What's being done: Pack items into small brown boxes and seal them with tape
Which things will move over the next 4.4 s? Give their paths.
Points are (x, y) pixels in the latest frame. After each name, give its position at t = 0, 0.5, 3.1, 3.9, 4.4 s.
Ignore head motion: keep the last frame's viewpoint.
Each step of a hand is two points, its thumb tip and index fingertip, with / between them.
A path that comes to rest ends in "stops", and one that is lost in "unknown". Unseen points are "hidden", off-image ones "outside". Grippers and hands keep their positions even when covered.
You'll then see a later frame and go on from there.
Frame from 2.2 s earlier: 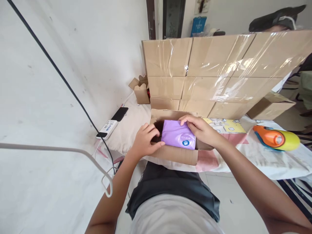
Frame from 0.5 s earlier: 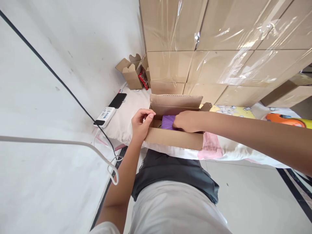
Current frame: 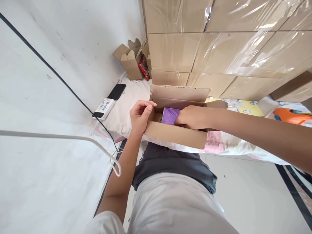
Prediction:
small brown cardboard box: (176, 124) (177, 120) (181, 103) (182, 110) (182, 110)
orange tape dispenser with yellow roll: (295, 118) (295, 118) hidden (242, 126) (254, 144)
left hand: (152, 106)/(152, 108) (149, 108)/(152, 104) (178, 117)/(186, 111) (185, 110)/(185, 98) (224, 153)/(224, 150)
right hand: (183, 124)/(184, 129) (188, 116)/(184, 115) unknown

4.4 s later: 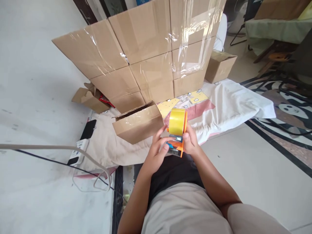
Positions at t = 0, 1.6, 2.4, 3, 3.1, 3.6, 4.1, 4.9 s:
orange tape dispenser with yellow roll: (176, 131) (198, 111) stops
strip of clear tape: hidden hidden (123, 128) (130, 119) (127, 119) (119, 122) (121, 123) (131, 120)
left hand: (169, 145)/(175, 142) (147, 147)/(141, 141) (119, 128)/(121, 126) (134, 128)/(135, 122) (134, 127)/(131, 117) (124, 121)/(125, 117) (123, 115)/(125, 119) (127, 112)/(127, 114)
right hand: (182, 135)/(174, 127) (202, 109)/(208, 108) (141, 118)/(144, 118) (133, 112)/(134, 113) (129, 111)/(133, 111) (128, 116)/(131, 109) (130, 121)/(134, 114) (140, 114)/(136, 110)

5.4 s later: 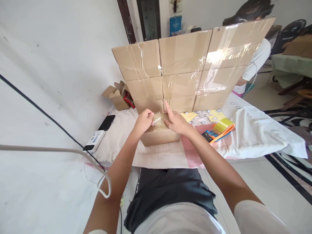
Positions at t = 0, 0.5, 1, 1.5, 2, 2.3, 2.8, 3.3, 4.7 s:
left hand: (153, 114)/(153, 117) (153, 117)/(153, 118) (155, 118)/(154, 117) (162, 135)/(162, 127) (161, 134)/(160, 127) (160, 134)/(160, 128) (157, 135)/(156, 128) stops
right hand: (165, 120)/(165, 101) (165, 119)/(165, 101) (163, 122)/(156, 116) (163, 117)/(164, 121) (220, 118)/(219, 116) (212, 119)/(215, 118) (193, 125)/(192, 124) (180, 133)/(181, 133) (180, 140)/(176, 128)

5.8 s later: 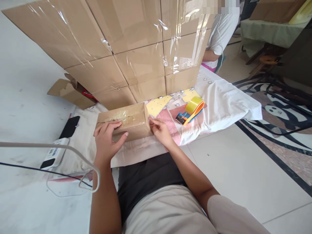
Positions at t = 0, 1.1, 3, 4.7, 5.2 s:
red snack bag: hidden hidden hidden (111, 140) (51, 158)
left hand: (127, 132)/(122, 126) (124, 131)/(121, 127) (73, 122)/(68, 121) unknown
right hand: (154, 126)/(147, 118) (153, 128)/(154, 112) (126, 85)/(126, 81) (114, 143)/(106, 138) (98, 147)/(94, 141)

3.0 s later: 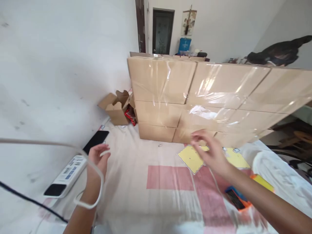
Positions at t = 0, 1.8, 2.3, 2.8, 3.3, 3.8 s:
red snack bag: hidden (166, 226) hidden (173, 193) (190, 211) (190, 211)
right hand: (194, 143)/(193, 137) (158, 218)/(152, 207) outside (176, 184)/(168, 186) (207, 178)/(198, 160) (198, 192)/(194, 181)

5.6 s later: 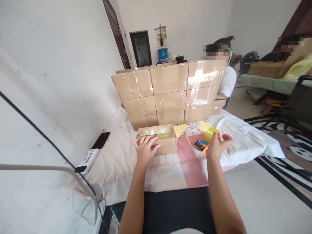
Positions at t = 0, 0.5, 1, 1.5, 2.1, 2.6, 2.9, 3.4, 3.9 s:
orange tape dispenser with yellow roll: hidden (190, 149) (195, 150) (203, 156) (226, 169) (205, 148) (199, 142) stops
strip of clear tape: hidden hidden (190, 174) (190, 174) (179, 180) (171, 169) (173, 166) (168, 167) (161, 129)
left hand: (160, 145)/(159, 138) (176, 158)/(176, 152) (192, 166)/(191, 175) (193, 175)/(193, 182) (179, 175)/(182, 177) (172, 170)/(172, 167) (172, 171)/(172, 169) (168, 169)/(170, 167) (171, 172)/(171, 167)

